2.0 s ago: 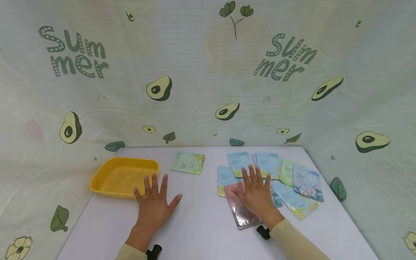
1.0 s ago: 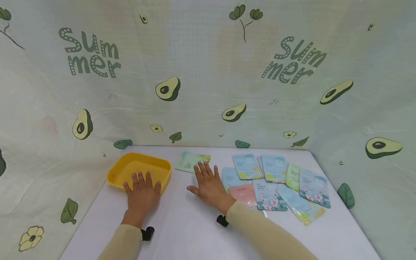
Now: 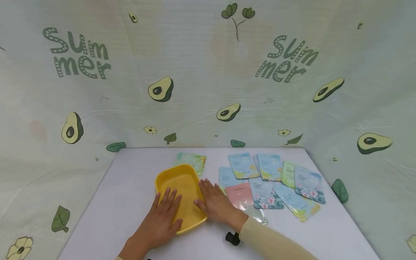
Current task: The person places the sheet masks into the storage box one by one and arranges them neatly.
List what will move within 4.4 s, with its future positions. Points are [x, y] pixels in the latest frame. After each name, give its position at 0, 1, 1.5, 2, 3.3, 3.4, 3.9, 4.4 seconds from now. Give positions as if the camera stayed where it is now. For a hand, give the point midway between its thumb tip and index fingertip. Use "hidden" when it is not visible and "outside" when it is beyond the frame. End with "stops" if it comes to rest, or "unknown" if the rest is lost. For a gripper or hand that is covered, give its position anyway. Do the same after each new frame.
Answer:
yellow plastic storage box: [181, 198] [188, 198] [191, 187] [192, 191] stops
left hand: [180, 210] [172, 205] [177, 195] [179, 201] stops
right hand: [197, 194] [202, 214] [205, 198] [207, 203] [207, 197] [207, 196] [221, 197] [245, 206]

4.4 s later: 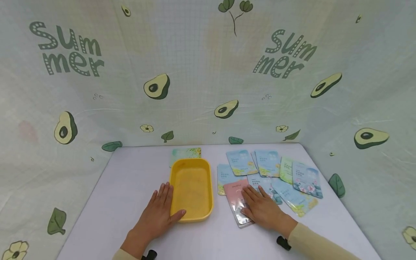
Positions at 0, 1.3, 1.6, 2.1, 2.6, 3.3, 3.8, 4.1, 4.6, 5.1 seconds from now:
pink and silver sheet mask packet: [242, 202] [230, 197] [231, 198] [232, 200] [234, 200] [235, 181] [232, 184] [230, 184] [230, 180] [234, 173]
right hand: [244, 204] [227, 189] [228, 190] [229, 191] [233, 192] [243, 165] [240, 178] [237, 179] [237, 176] [243, 163]

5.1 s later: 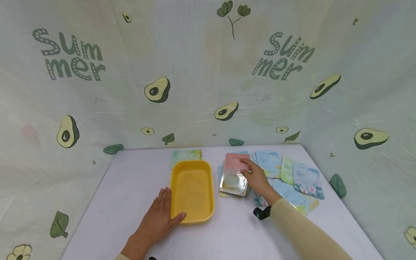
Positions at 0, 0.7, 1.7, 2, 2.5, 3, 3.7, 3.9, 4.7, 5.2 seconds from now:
pink and silver sheet mask packet: [235, 174] [230, 166] [188, 185] [189, 187] [189, 187] [189, 189] stops
light blue and yellow sheet mask packet: [221, 180] [221, 180] [221, 180] [221, 180] [221, 180] [221, 180] [221, 180] [221, 180] [231, 183] [231, 193]
right hand: [243, 165] [238, 156] [192, 179] [193, 180] [194, 179] [193, 181] [203, 174] [213, 169] [228, 192] [230, 196]

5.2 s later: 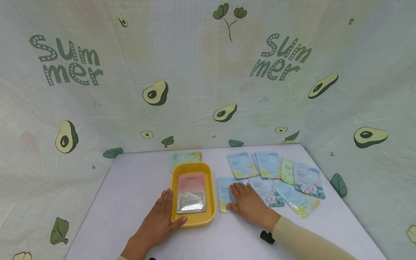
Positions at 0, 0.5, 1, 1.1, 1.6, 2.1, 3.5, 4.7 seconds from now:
light blue and yellow sheet mask packet: [231, 195] [231, 195] [231, 195] [231, 195] [231, 196] [234, 191] [238, 184] [234, 179]
right hand: [230, 198] [228, 189] [228, 190] [228, 190] [229, 192] [232, 184] [241, 171] [241, 169]

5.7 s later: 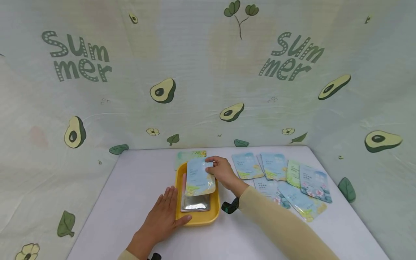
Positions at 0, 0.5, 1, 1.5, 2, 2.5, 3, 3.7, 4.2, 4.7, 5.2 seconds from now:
light blue and yellow sheet mask packet: [200, 177] [194, 183] [195, 186] [193, 187] stops
light blue and yellow sheet mask packet: [248, 165] [248, 165] [248, 165] [248, 165] [248, 165] [245, 165] [241, 167] [239, 187] stops
right hand: [205, 167] [198, 173] [197, 177] [197, 180] [211, 169] [252, 170] [241, 179] [238, 203] [241, 183] stops

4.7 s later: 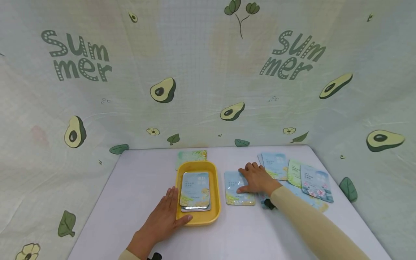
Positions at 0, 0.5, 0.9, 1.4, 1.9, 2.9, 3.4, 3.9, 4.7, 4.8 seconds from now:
light blue and yellow sheet mask packet: [239, 188] [240, 188] [241, 185] [241, 186] [239, 182] [237, 185] [239, 180] [233, 174] [203, 178] [200, 180]
right hand: [240, 183] [241, 182] [243, 178] [246, 177] [245, 173] [245, 176] [247, 171] [241, 164] [209, 168] [207, 169]

